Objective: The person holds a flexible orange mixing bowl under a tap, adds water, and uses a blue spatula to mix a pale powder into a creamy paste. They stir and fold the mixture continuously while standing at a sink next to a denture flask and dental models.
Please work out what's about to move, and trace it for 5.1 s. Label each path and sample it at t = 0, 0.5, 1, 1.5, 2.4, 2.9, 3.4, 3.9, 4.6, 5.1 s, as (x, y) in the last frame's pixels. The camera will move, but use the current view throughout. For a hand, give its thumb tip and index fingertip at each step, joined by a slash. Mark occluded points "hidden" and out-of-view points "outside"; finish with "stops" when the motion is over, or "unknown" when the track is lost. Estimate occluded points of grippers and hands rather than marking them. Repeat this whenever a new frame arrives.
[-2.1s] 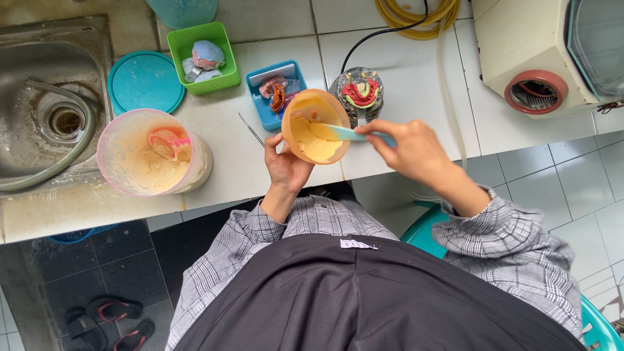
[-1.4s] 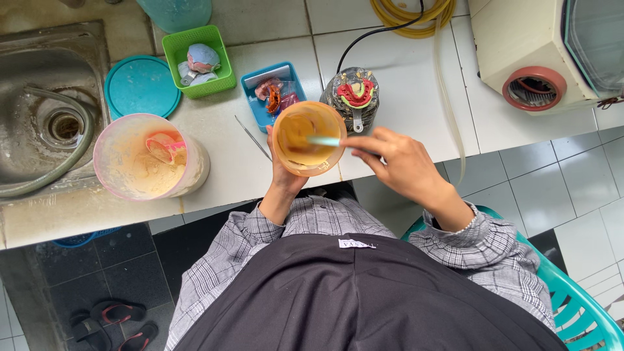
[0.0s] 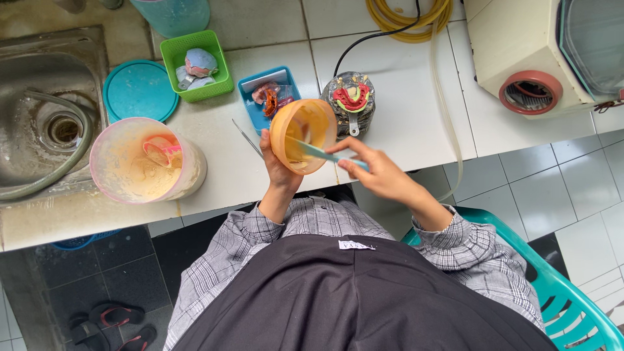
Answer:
orange mixing bowl: (303, 137) (297, 141) (300, 137) (293, 137) (303, 146) (300, 147) (297, 145) (298, 145) (303, 145) (343, 121)
light blue spatula: (325, 155) (319, 166) (316, 154) (318, 157) (327, 169) (324, 171) (321, 169) (322, 170) (327, 170) (363, 148)
metal dental tray with red impression: (352, 101) (352, 101) (352, 101) (352, 101) (410, 98) (395, 108) stops
left hand: (262, 133)/(285, 113) (257, 140)/(283, 114) (262, 133)/(290, 116) (260, 132)/(292, 116) (275, 141)/(309, 132) (272, 141)/(304, 128) (268, 141)/(300, 126) (270, 143)/(303, 132) (272, 141)/(304, 130) (304, 114)/(348, 114)
right hand: (336, 163)/(328, 151) (338, 168)/(323, 166) (341, 164)/(327, 152) (344, 156)/(333, 151) (399, 118)/(389, 129) (383, 132)/(387, 144) (349, 137)/(349, 144) (349, 127)/(349, 136) (348, 129)/(345, 137) (354, 140)/(349, 144)

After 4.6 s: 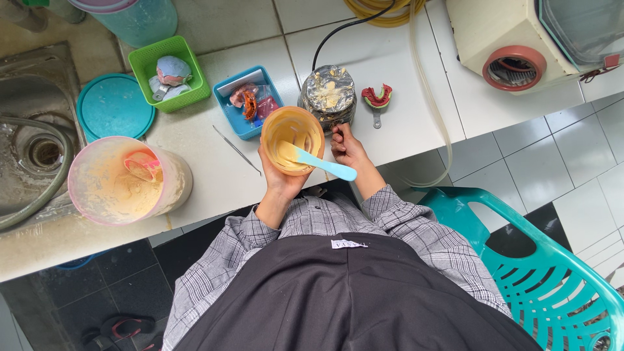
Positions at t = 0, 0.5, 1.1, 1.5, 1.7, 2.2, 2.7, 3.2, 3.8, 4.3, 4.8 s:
orange mixing bowl: (292, 140) (329, 112) (328, 109) (328, 117) (331, 110) (328, 111) (311, 110) (298, 102) (290, 104) (292, 103) (297, 105)
light blue spatula: (318, 163) (352, 138) (356, 120) (352, 123) (357, 114) (358, 123) (313, 104) (315, 106) (295, 98) (310, 103) (319, 104)
left hand: (259, 139)/(292, 124) (289, 108)/(334, 104) (290, 110)/(336, 104) (291, 114)/(336, 112) (293, 119)/(335, 124) (341, 146)/(298, 87) (332, 141)/(281, 89) (320, 130)/(268, 89) (319, 132)/(253, 89) (317, 129)/(262, 86) (321, 124)/(264, 95)
right hand: (337, 119)/(334, 128) (344, 129)/(340, 134) (365, 120)/(361, 108) (357, 126)/(353, 118) (370, 110)/(362, 107) (361, 127)/(358, 117) (351, 97)/(319, 96) (342, 90)/(314, 95) (323, 85)/(301, 89) (329, 85)/(307, 94) (329, 95)/(318, 95)

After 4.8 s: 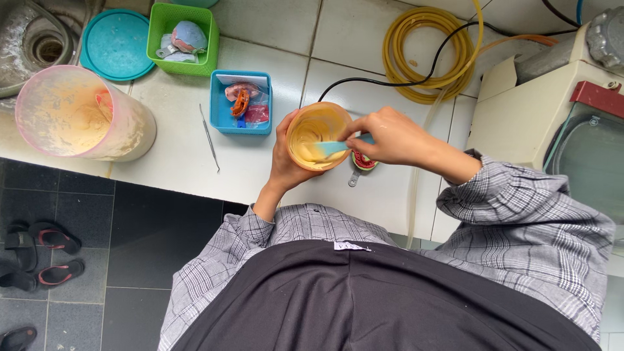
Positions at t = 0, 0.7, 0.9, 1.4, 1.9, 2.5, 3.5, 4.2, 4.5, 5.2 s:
orange mixing bowl: (320, 137) (323, 139) (322, 139) (329, 146) (324, 139) (319, 136) (315, 130) stops
light blue spatula: (339, 146) (335, 125) (336, 144) (360, 144) (342, 160) (327, 160) (330, 125) (334, 139) (334, 128) (330, 130)
left hand: (334, 163)/(294, 112) (334, 166)/(300, 114) (334, 167)/(300, 114) (341, 167)/(306, 129) (342, 163)/(298, 120) (334, 162)/(289, 117) (331, 165)/(282, 109) (331, 162)/(293, 106) stops
right hand: (352, 144)/(342, 138) (368, 125)/(344, 121) (366, 135)/(342, 136) (377, 143)/(372, 138) (371, 160)/(350, 151) (350, 166)/(335, 150) (355, 132)/(340, 126) (357, 137)/(341, 131) (361, 130)/(341, 124) (354, 130)/(338, 126)

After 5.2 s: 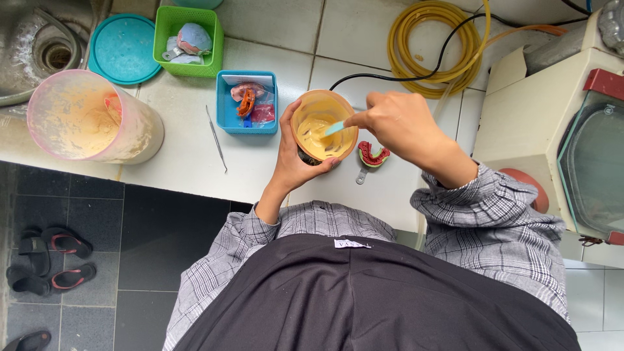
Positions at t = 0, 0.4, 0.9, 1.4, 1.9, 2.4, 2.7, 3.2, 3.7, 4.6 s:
light blue spatula: (337, 127) (325, 89) (350, 113) (344, 137) (310, 130) (350, 125) (330, 115) (336, 116) (315, 140) (339, 133)
right hand: (361, 126)/(345, 122) (354, 83)/(335, 82) (373, 100)/(359, 104) (357, 132)/(353, 130) (330, 127)/(318, 128) (367, 118)/(361, 117) (351, 112)/(340, 108) (360, 113)/(349, 112) (340, 128)/(333, 129) (360, 117)/(341, 119)

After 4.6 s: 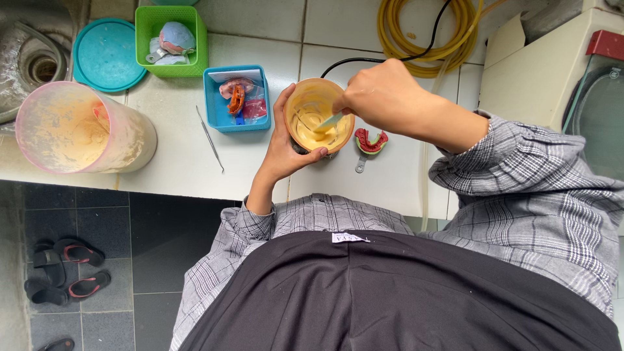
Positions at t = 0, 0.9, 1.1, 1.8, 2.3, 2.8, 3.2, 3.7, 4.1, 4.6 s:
light blue spatula: (333, 119) (314, 110) (317, 100) (338, 118) (334, 111) (358, 124) (335, 112) (326, 104) (321, 115) (313, 124)
left hand: (327, 151)/(290, 84) (337, 153)/(286, 87) (336, 148)/(292, 91) (337, 143)/(286, 96) (334, 141)/(284, 94) (343, 143)/(293, 107) (336, 135)/(283, 93) (333, 134)/(285, 90) (333, 137)/(288, 93) (333, 141)/(290, 92)
right hand: (354, 101)/(335, 104) (349, 102)/(321, 109) (350, 88)/(326, 89) (363, 107)/(344, 107) (355, 96)/(338, 100) (376, 121)/(368, 117) (358, 113)/(345, 108) (347, 109)/(334, 104) (345, 111)/(329, 107) (336, 119)/(321, 120)

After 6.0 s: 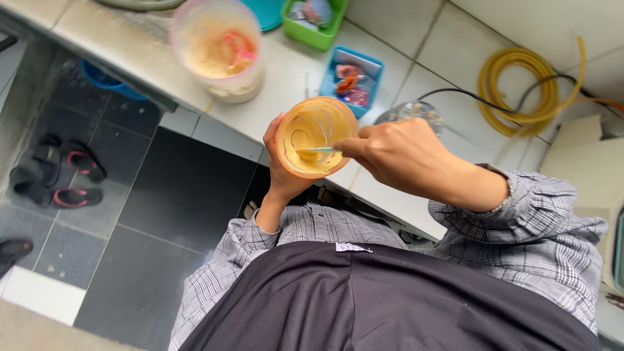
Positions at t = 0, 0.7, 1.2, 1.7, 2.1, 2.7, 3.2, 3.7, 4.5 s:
orange mixing bowl: (316, 137) (142, 130) (86, 81) (147, 40) (188, 30) (221, 47) (220, 50) (222, 50) (228, 25)
light blue spatula: (326, 149) (184, 116) (128, 69) (185, 46) (220, 43) (248, 63) (248, 65) (248, 66) (258, 41)
left hand: (338, 162)/(279, 118) (190, 137)/(110, 113) (130, 100)/(52, 67) (167, 70)/(128, 17) (200, 65)/(177, 4) (222, 79)/(214, 22) (223, 83)/(215, 25) (225, 81)/(215, 20) (231, 62)/outside
right hand: (353, 148)/(339, 139) (170, 30)/(155, 7) outside outside outside outside outside outside outside

